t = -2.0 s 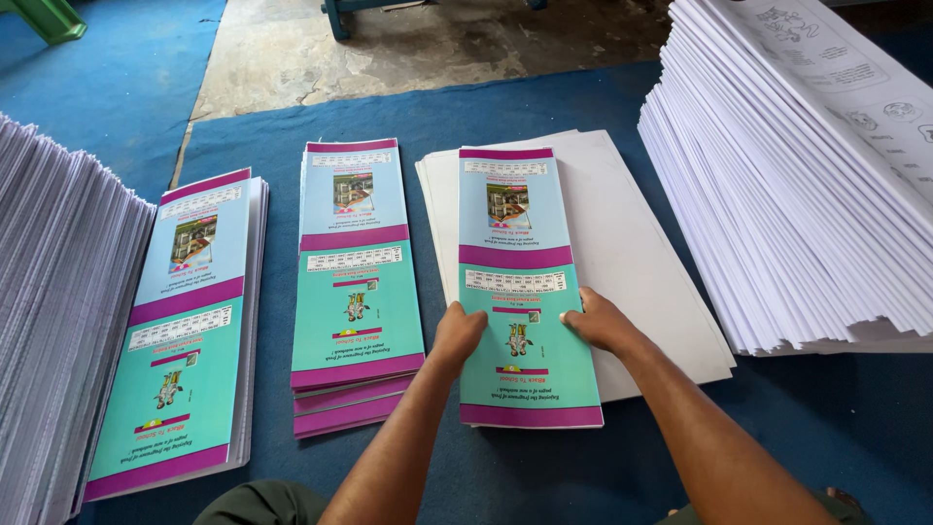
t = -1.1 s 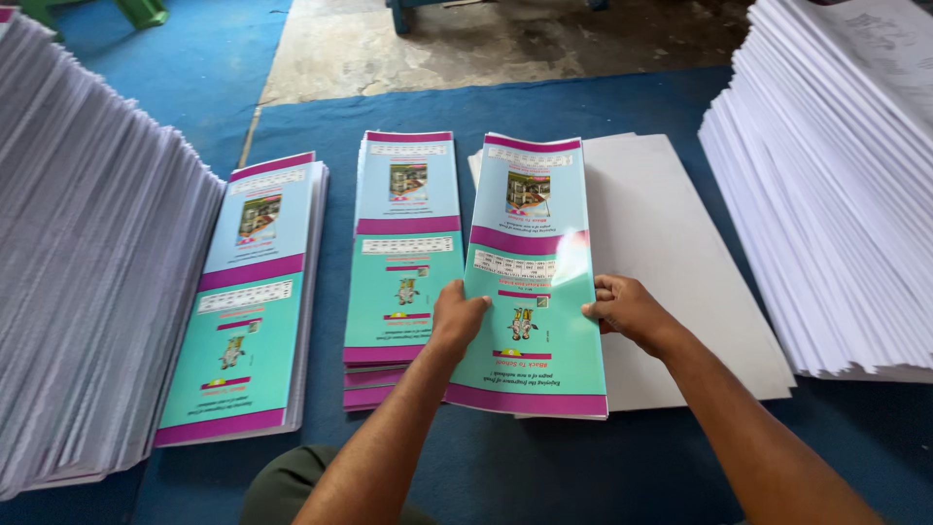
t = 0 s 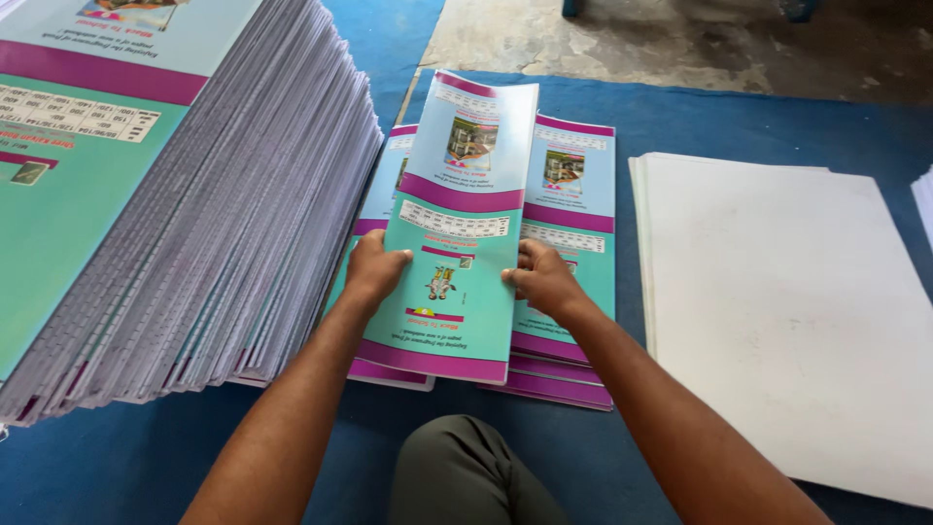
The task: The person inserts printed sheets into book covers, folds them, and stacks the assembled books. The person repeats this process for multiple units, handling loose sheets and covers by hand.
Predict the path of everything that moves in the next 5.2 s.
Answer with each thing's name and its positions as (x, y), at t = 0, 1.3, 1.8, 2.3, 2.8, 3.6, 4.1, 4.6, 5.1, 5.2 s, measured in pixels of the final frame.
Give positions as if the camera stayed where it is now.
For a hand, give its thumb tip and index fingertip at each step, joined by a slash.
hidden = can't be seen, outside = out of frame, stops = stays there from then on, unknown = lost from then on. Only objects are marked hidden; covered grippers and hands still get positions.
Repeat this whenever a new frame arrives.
assembled book with teal and purple cover: (456, 216) (405, 248) (404, 248) (401, 241) stops
teal and purple folded book cover: (563, 233) (563, 233) (563, 233) (563, 233) (558, 231) (560, 231) (560, 232) (559, 230) (581, 211) (607, 204)
left hand: (407, 254)/(398, 241) (365, 291)/(352, 271) (376, 300)/(354, 265) (483, 284)/(474, 255) (508, 316)/(494, 302) (489, 298)/(489, 298) (473, 296)/(478, 295) (496, 301)/(493, 293) (512, 305)/(510, 291) (531, 305)/(531, 291)
right hand: (505, 271)/(505, 247) (448, 307)/(459, 287) (444, 304)/(456, 297) (513, 294)/(527, 263) (576, 362)/(584, 336) (597, 360)/(580, 339) (595, 358)/(579, 339) (594, 339)/(593, 317) (628, 292)/(628, 273) (653, 305)/(655, 279)

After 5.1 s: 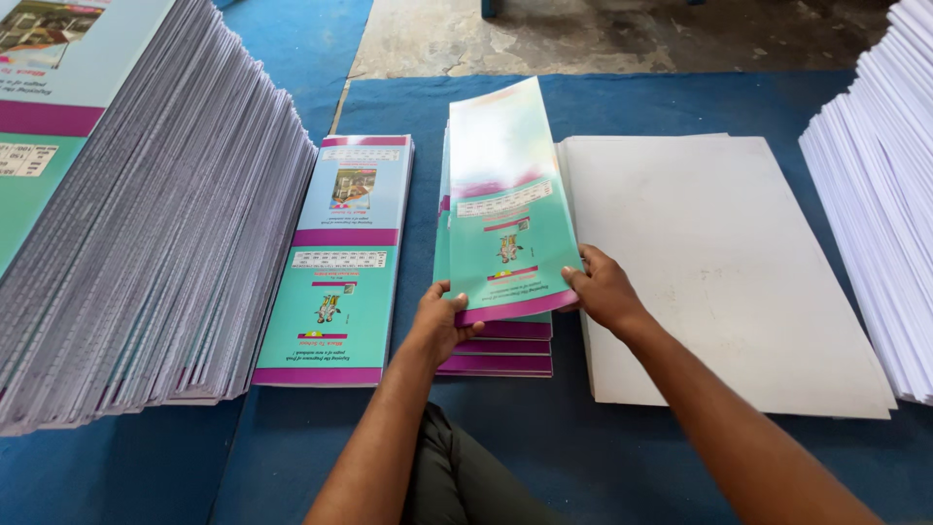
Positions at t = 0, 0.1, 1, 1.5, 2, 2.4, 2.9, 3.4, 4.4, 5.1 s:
teal and purple folded book cover: (503, 197) (523, 187) (661, 235) (672, 236) (675, 215) (665, 225) (612, 238) stops
left hand: (462, 296)/(460, 284) (478, 293)/(479, 281) (598, 323)/(579, 294) (606, 365)/(596, 317) (649, 356)/(624, 303) (614, 305)/(611, 306) (544, 307)/(538, 303) (511, 293)/(499, 289) (504, 306)/(490, 269) (498, 305)/(482, 270)
right hand: (564, 268)/(564, 250) (586, 276)/(587, 253) (716, 324)/(732, 302) (714, 324)/(734, 297) (695, 291)/(709, 263) (674, 298)/(675, 283) (635, 357)/(652, 320) (630, 358)/(658, 324) (746, 280)/(772, 264) outside

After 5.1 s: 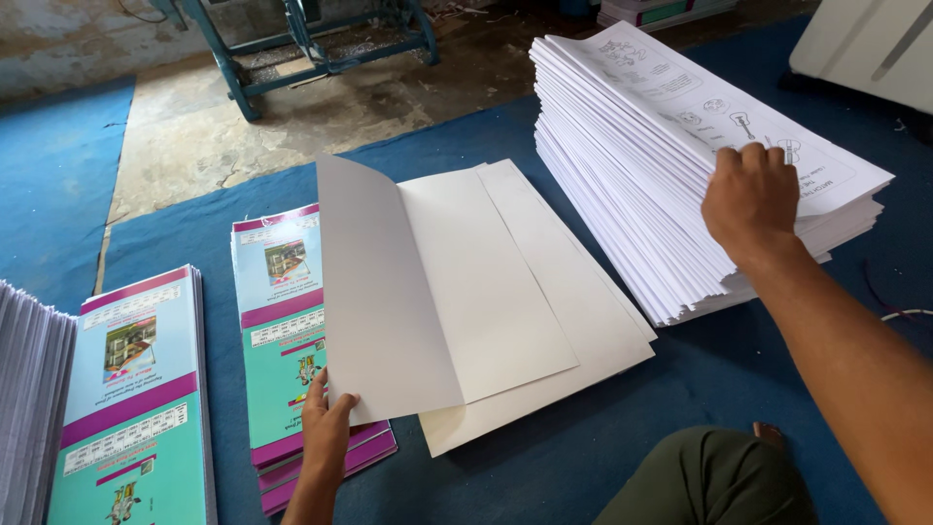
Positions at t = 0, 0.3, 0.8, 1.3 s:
folded bundle of printed sheets: (707, 105) (707, 105) (688, 114) (668, 120)
right hand: (718, 179)/(729, 168) (733, 189)/(734, 186) (687, 187)/(689, 188) (727, 183)/(782, 196)

